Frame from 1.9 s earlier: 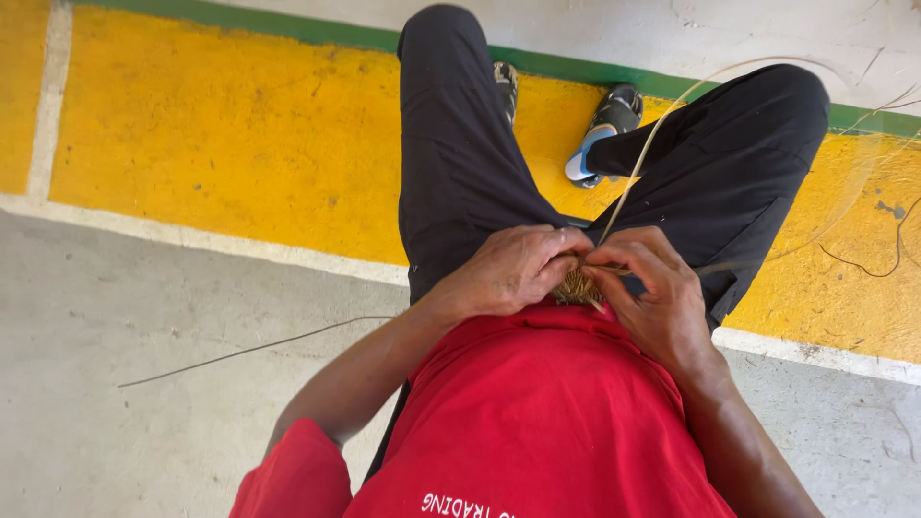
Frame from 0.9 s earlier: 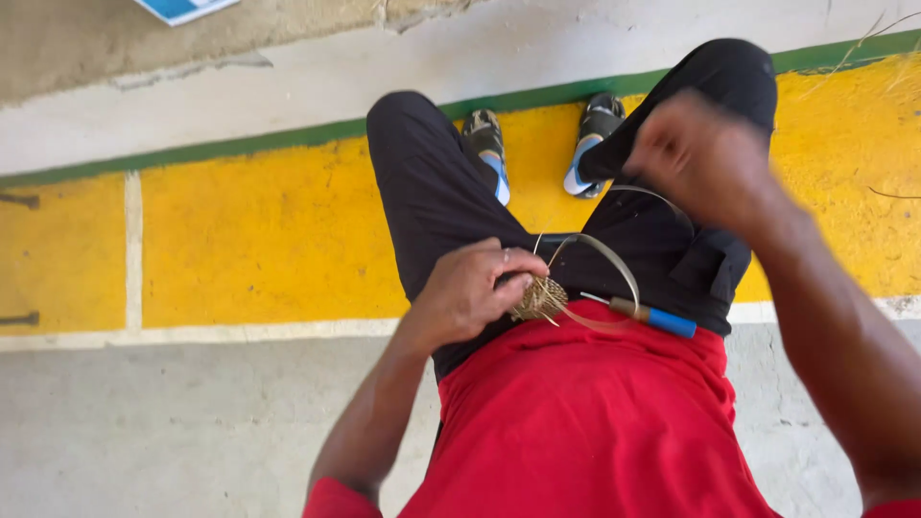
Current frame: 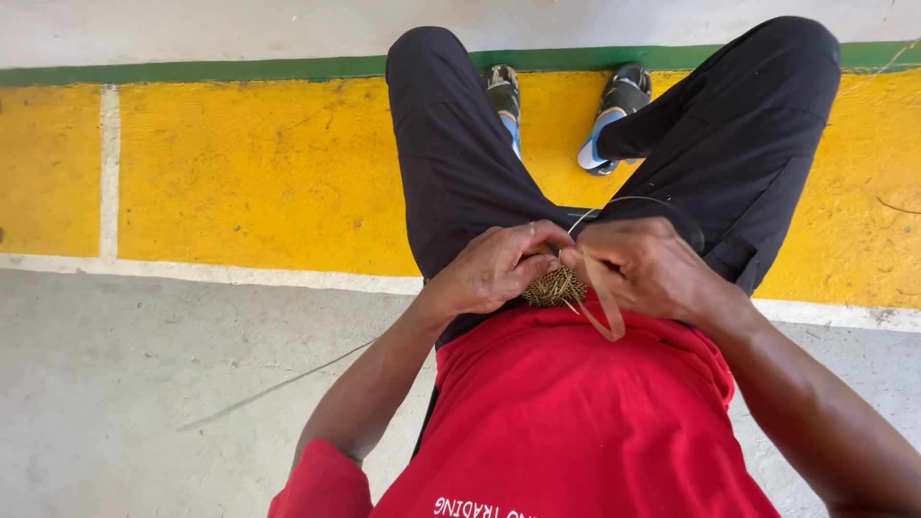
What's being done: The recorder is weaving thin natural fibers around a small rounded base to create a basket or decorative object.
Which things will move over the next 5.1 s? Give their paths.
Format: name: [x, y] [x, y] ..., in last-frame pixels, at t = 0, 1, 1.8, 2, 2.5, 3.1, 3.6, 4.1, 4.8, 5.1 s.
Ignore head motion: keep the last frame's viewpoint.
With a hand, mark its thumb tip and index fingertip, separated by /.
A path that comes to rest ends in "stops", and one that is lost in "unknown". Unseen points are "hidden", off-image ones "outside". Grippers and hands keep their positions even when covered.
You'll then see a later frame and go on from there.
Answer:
thin pale fiber strand: [612, 317] [584, 216] [610, 115] [619, 82] [735, 26] [733, 63] [756, 312] [640, 276] hidden hidden
left hand: [554, 264]/[563, 253] [555, 270]/[568, 258] [553, 259]/[563, 259] [554, 253]/[566, 250] [561, 250]/[575, 246] [560, 254]/[577, 248] [562, 260]/[581, 252] [566, 259]/[580, 252] [565, 262]/[578, 247] [557, 255]/[570, 255]
right hand: [571, 257]/[589, 263] [577, 179]/[597, 192] unknown

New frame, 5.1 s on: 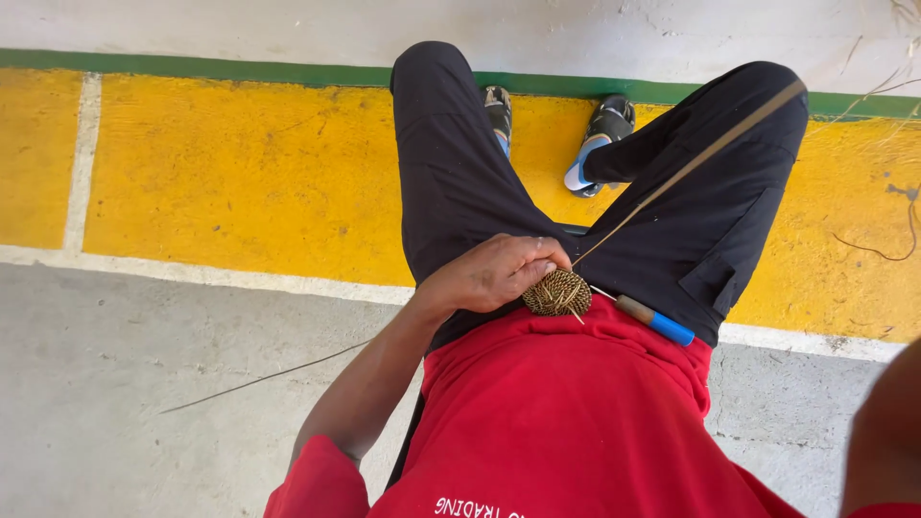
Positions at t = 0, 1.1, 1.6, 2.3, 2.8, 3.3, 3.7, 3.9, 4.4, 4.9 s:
thin pale fiber strand: hidden [732, 74] [653, 366] [623, 307] [717, 234] [611, 176] [651, 164] [689, 153] [683, 58] [730, 71]
left hand: [554, 264]/[565, 265] [561, 264]/[578, 261] [569, 278]/[584, 269] [564, 273]/[580, 266] [570, 272]/[583, 269] [566, 279]/[580, 280] [565, 269]/[577, 270] [564, 263]/[575, 264] [573, 262]/[581, 263] [573, 264]/[588, 262]

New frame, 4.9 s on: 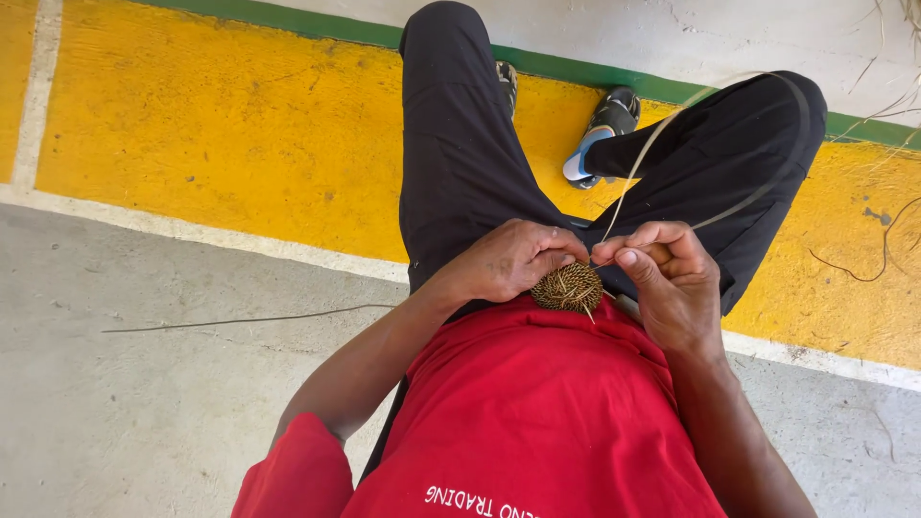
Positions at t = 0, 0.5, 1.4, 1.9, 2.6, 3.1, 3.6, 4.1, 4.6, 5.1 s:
small round woven base: [567, 285] [566, 284] [580, 298] [560, 284] [551, 289] [553, 280] [560, 287] [569, 283] stops
thin pale fiber strand: [755, 75] [769, 78] [651, 204] [636, 281] [637, 301] [647, 288] [640, 277] [665, 256] [656, 252] [655, 273]
left hand: [575, 260]/[589, 258] [576, 261]/[589, 259] [580, 285]/[600, 279] [563, 271]/[572, 253] [541, 283]/[524, 285] [549, 290]/[535, 292] [541, 285]/[554, 261] [561, 270]/[573, 264] [566, 269]/[568, 262] [564, 262]/[579, 254]
right hand: [624, 254]/[633, 242] [627, 249]/[639, 242] [764, 132]/[724, 151] [578, 279]/[579, 261] [569, 300]/[578, 284] [566, 291]/[584, 286] [575, 303]/[578, 280] [591, 261]/[587, 256] [598, 248]/[595, 264] [601, 236]/[582, 228]

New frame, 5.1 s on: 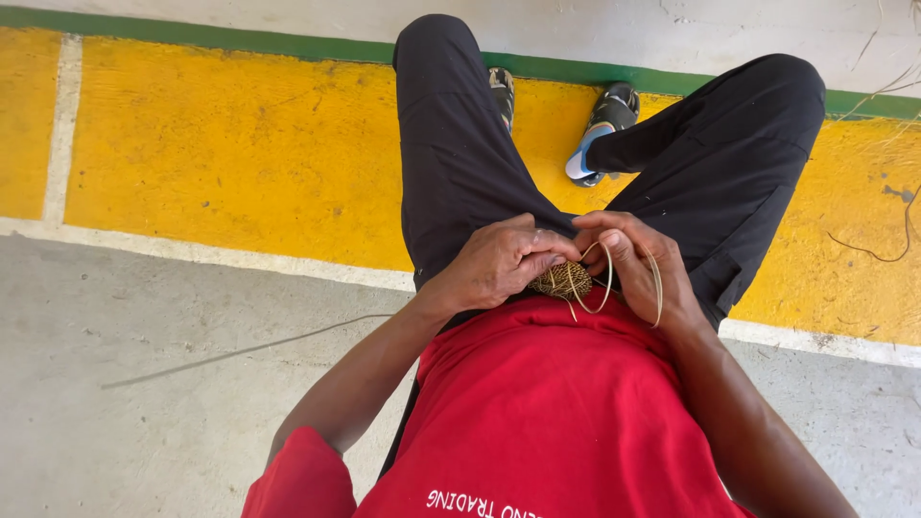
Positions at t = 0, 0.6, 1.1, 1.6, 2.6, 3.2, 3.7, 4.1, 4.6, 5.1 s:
thin pale fiber strand: [651, 266] [670, 274] [601, 186] [637, 152] [724, 67] [636, 353] [607, 273] [611, 184] [531, 259] [632, 146]
left hand: [559, 261]/[574, 251] [561, 256]/[573, 253] [562, 268]/[575, 264] [555, 246]/[563, 248] [562, 249]/[572, 246] [560, 254]/[575, 246] [561, 255]/[574, 247] [562, 255]/[577, 249] [564, 253]/[578, 244] [560, 248]/[566, 235]
right hand: [594, 232]/[576, 226] [607, 213]/[594, 195] [630, 142]/[662, 177] unknown

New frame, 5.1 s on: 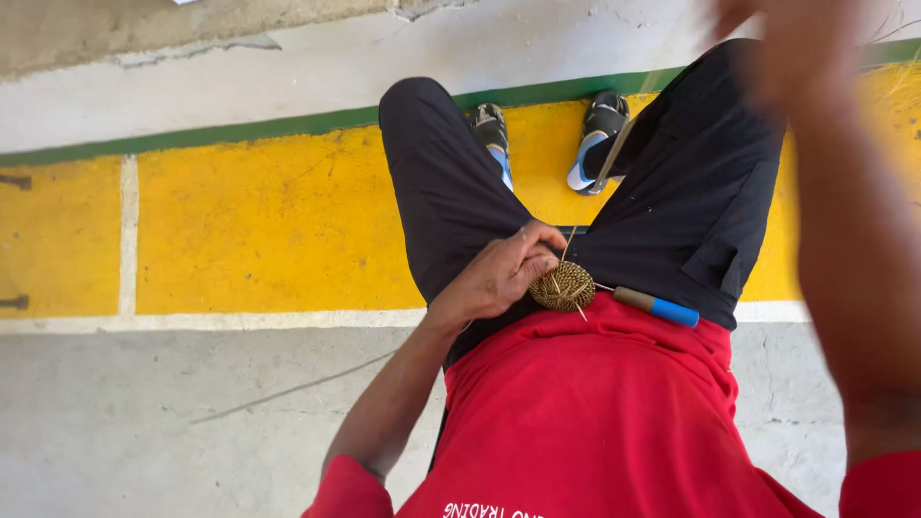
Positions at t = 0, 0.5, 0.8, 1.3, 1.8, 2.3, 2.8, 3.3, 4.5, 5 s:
small round woven base: [561, 285] [570, 288] [565, 287] [560, 291] [571, 290] [574, 290] [554, 299] [554, 304] [587, 149] [710, 168]
thin pale fiber strand: [616, 151] [594, 94] [650, 84] [677, 148] [648, 419] [655, 268] [624, 286] [612, 279] [649, 148] [712, 103]
left hand: [554, 261]/[559, 247] [558, 262]/[569, 256] [553, 262]/[566, 256] [555, 261]/[570, 250] [561, 275]/[577, 257] [566, 275]/[578, 252] [539, 321]/[536, 295] [519, 305]/[536, 290] [526, 275]/[536, 279] [576, 266]/[580, 255]
right hand: [694, 52]/[720, 54] [621, 221]/[635, 199] [585, 271]/[586, 259] [577, 274]/[573, 263] [577, 259]/[567, 251] [610, 258]/[612, 244] [579, 308]/[573, 291] [585, 306]/[568, 295] [700, 161]/[699, 140] [605, 214]/[593, 182]

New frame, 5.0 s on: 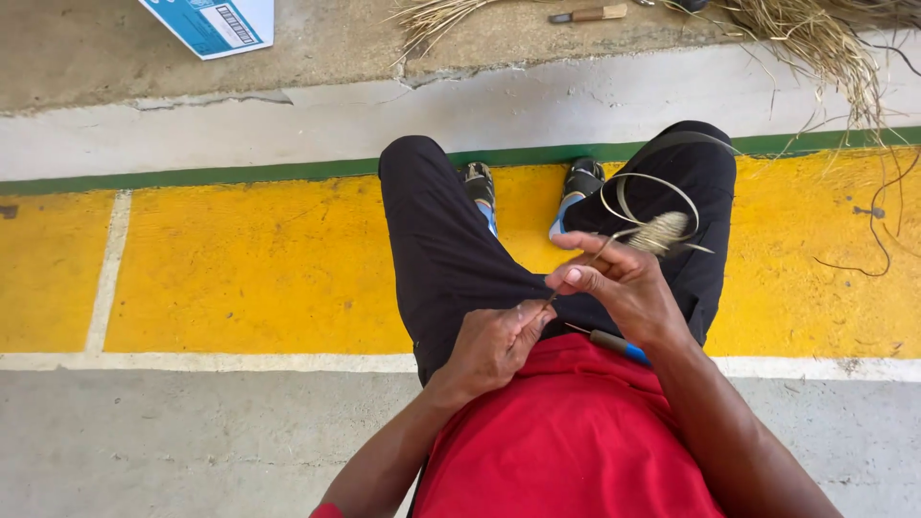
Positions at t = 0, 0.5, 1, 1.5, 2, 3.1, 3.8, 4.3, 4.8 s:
small round woven base: [658, 233] [615, 188] [632, 217] [652, 209] [595, 189] [576, 203] [575, 200] [590, 178] [607, 129]
thin pale fiber strand: [655, 180] [629, 213] [617, 193] [585, 204] [646, 184] [627, 222] [569, 218] [607, 210] [584, 148]
left hand: [546, 318]/[550, 308] [548, 333]/[555, 332] [543, 335]/[553, 340] [536, 333]/[540, 329] [517, 323]/[514, 308] [511, 330]/[511, 327] [531, 347]/[542, 343] [536, 337]/[544, 333] [527, 318]/[530, 306]
right hand: [571, 272]/[560, 242] [575, 266]/[558, 255] [576, 262]/[556, 249] [576, 251]/[560, 235] [572, 246]/[561, 230] [574, 251]/[557, 259] [574, 269]/[553, 258] [570, 278]/[551, 263] [604, 219]/[580, 221]

